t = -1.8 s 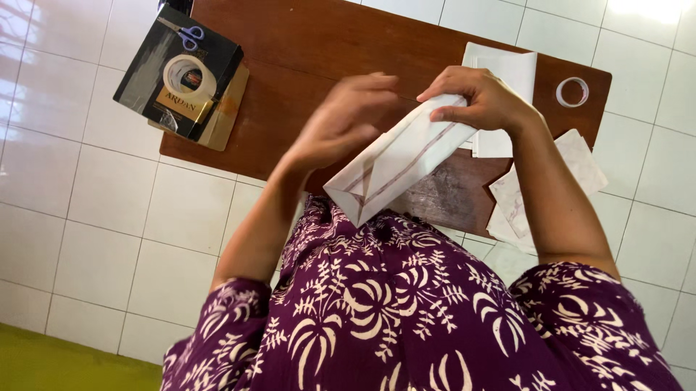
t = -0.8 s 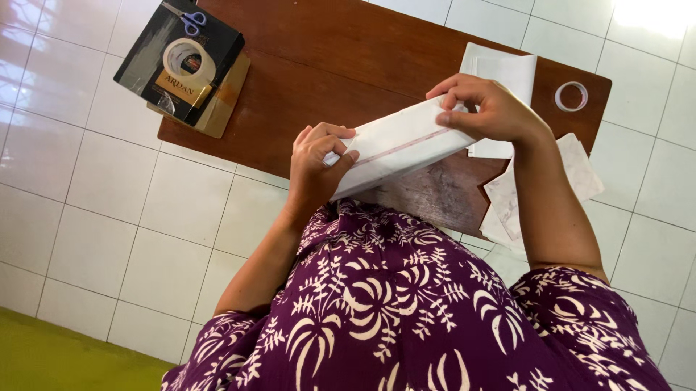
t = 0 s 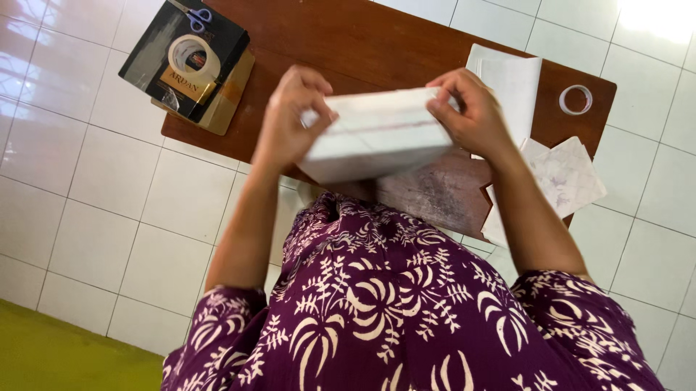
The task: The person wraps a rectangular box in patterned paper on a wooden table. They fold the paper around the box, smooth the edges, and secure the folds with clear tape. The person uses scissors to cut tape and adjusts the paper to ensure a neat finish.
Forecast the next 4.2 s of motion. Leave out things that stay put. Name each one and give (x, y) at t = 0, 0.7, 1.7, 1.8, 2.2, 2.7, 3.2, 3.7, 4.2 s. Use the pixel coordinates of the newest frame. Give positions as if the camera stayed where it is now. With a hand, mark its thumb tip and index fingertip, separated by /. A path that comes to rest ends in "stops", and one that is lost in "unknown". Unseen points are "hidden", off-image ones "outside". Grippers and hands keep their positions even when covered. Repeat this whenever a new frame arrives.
box wrapped in white patterned paper: (377, 135) (356, 117) (360, 123) (359, 124) (354, 118) (356, 121) (357, 110) (354, 119) (359, 124)
left hand: (334, 117)/(320, 121) (354, 126)/(350, 94) (378, 106)/(331, 56) (393, 117)/(338, 67) (392, 115)/(331, 63) (391, 117)/(331, 68) (376, 91)/(333, 51) (294, 63)/(260, 28) (314, 98)/(295, 59)
right hand: (427, 104)/(442, 110) (404, 93)/(420, 86) (407, 103)/(418, 97) (408, 102)/(419, 96) (421, 97)/(420, 88) (443, 100)/(422, 104) (392, 87)/(405, 57) (388, 97)/(395, 86) (388, 105)/(390, 103)

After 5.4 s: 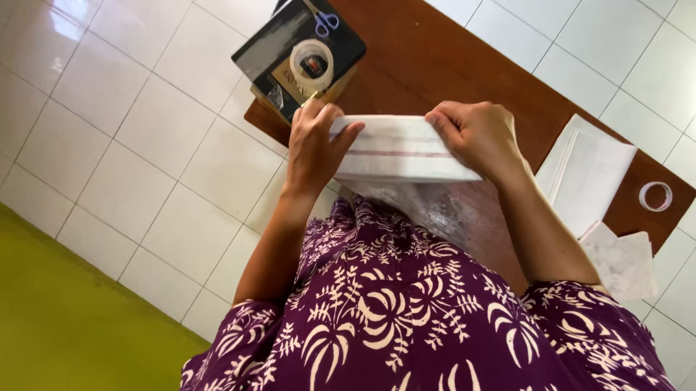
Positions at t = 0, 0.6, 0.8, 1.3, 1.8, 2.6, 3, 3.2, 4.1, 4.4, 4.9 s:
box wrapped in white patterned paper: (402, 150) (390, 175) (398, 167) stops
wide roll of clear tape: (311, 64) (311, 64) (311, 64) (313, 66) (315, 9) (336, 23) (310, 44) (308, 44) (293, 54) stops
purple-handled scissors: (321, 17) (321, 17) (321, 17) (321, 17) (321, 17) (321, 17) (321, 17) (321, 17) (319, 24) (313, 28) (296, 102)
left hand: (360, 125)/(340, 120) (288, 88)/(298, 102) (311, 86)/(312, 100) (323, 93)/(319, 96) (306, 40)/(297, 27) (293, 18)/(287, 22) (246, 36)/(241, 39) (260, 55)/(255, 58) (274, 116)/(273, 107) (260, 108)/(265, 105) (283, 113)/(275, 111)
right hand: (430, 117)/(433, 131) (411, 120)/(408, 132) (391, 69)/(390, 91) (337, 86)/(324, 73) (325, 31)/(322, 29) (353, 36)/(350, 45) (334, 63)/(331, 62) (332, 67)/(327, 58) (329, 35)/(330, 21) (324, 31)/(323, 22) (293, 95)/(310, 117)

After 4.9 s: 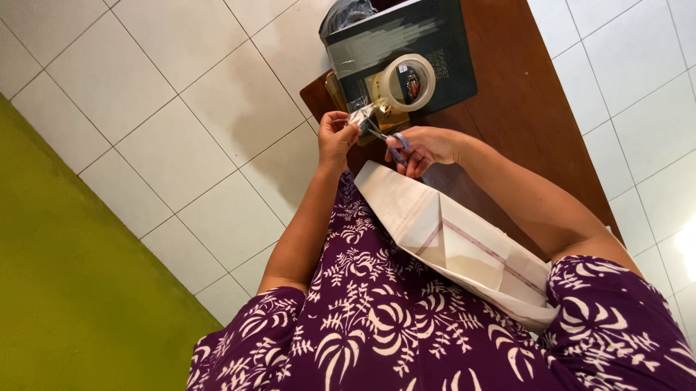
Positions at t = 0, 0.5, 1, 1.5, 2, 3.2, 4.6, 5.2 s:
box wrapped in white patterned paper: (455, 244) (455, 244) (455, 244) (455, 244) (455, 244) (455, 244) (445, 237) (435, 205)
purple-handled scissors: (388, 140) (380, 132) (383, 132) (382, 134) (374, 126) (406, 87) (448, 69) (448, 69)
cut piece of clear tape: hidden hidden hidden hidden (358, 111) (333, 84) (692, 234) (585, 292)
left hand: (355, 123)/(346, 115) (359, 125)/(347, 116) (359, 126)/(346, 117) (359, 129)/(351, 114) (359, 128)/(349, 115) (343, 97)/(327, 77) (411, 285)/(445, 245) (421, 261)/(426, 254)
right hand: (390, 135)/(392, 157) (378, 129)/(384, 151) (382, 135)/(384, 147) (383, 129)/(384, 156) (372, 124)/(374, 144) (413, 97)/(411, 85) (598, 338)/(662, 241) (505, 316)/(565, 295)

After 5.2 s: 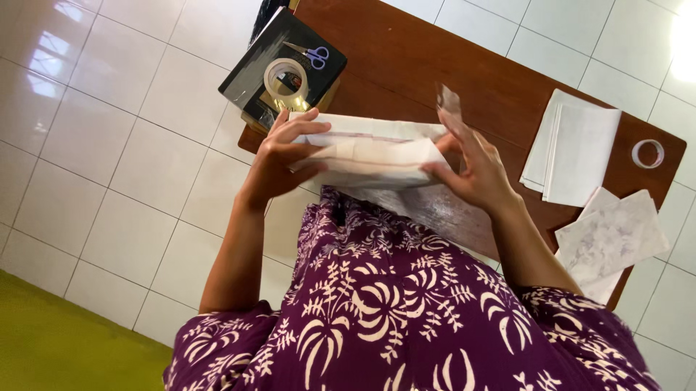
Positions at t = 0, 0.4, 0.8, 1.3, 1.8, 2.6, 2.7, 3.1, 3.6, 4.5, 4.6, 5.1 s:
box wrapped in white patterned paper: (372, 152) (364, 157) (365, 156) (375, 160) (376, 165) (376, 165) (373, 164) (366, 165) (362, 172) (374, 165) stops
cut piece of clear tape: (448, 100) (439, 98) (433, 98) (446, 93) (442, 85) (429, 93) (427, 93) (424, 99) (422, 110) (379, 147) stops
left hand: (324, 165)/(322, 157) (321, 163)/(317, 163) (322, 158)/(316, 159) (327, 160)/(318, 163) (323, 162)/(313, 169) (337, 169)/(333, 163) (377, 198)/(376, 175) (373, 186)/(346, 148) (396, 211)/(366, 175) (396, 200)/(351, 166) (397, 199)/(350, 165) (397, 196)/(344, 165)
right hand: (423, 168)/(437, 113) (418, 161)/(440, 113) (417, 155)/(435, 115) (422, 156)/(442, 112) (406, 180)/(438, 103) (394, 172)/(428, 107) (394, 171)/(426, 106) (393, 177)/(425, 115) (394, 185)/(424, 124) (394, 153)/(395, 155) (393, 156)/(394, 157) (388, 155)/(395, 157)

